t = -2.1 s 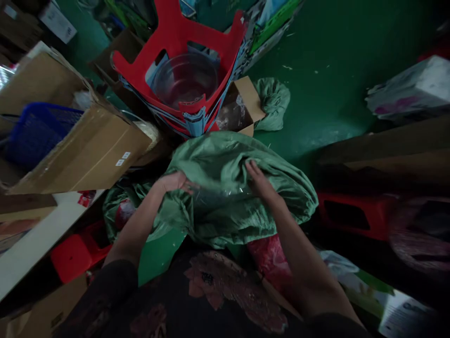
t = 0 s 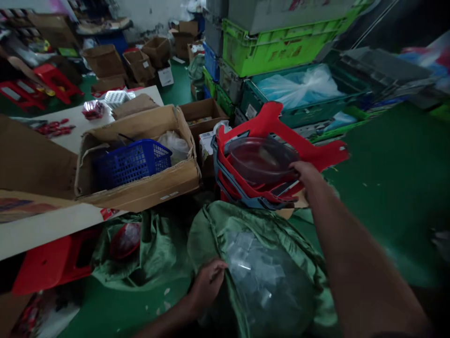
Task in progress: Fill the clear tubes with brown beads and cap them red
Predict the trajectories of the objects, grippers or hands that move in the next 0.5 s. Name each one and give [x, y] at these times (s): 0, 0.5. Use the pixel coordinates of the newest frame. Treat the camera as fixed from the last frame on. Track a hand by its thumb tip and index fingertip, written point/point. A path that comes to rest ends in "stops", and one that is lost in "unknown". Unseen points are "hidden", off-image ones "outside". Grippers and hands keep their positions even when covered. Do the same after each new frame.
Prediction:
green woven sack: [257, 272] [258, 302]
clear plastic bowl: [262, 160] [381, 258]
left hand: [225, 271]/[233, 269] [248, 269]/[247, 252]
right hand: [284, 155]/[286, 156] [354, 317]/[379, 299]

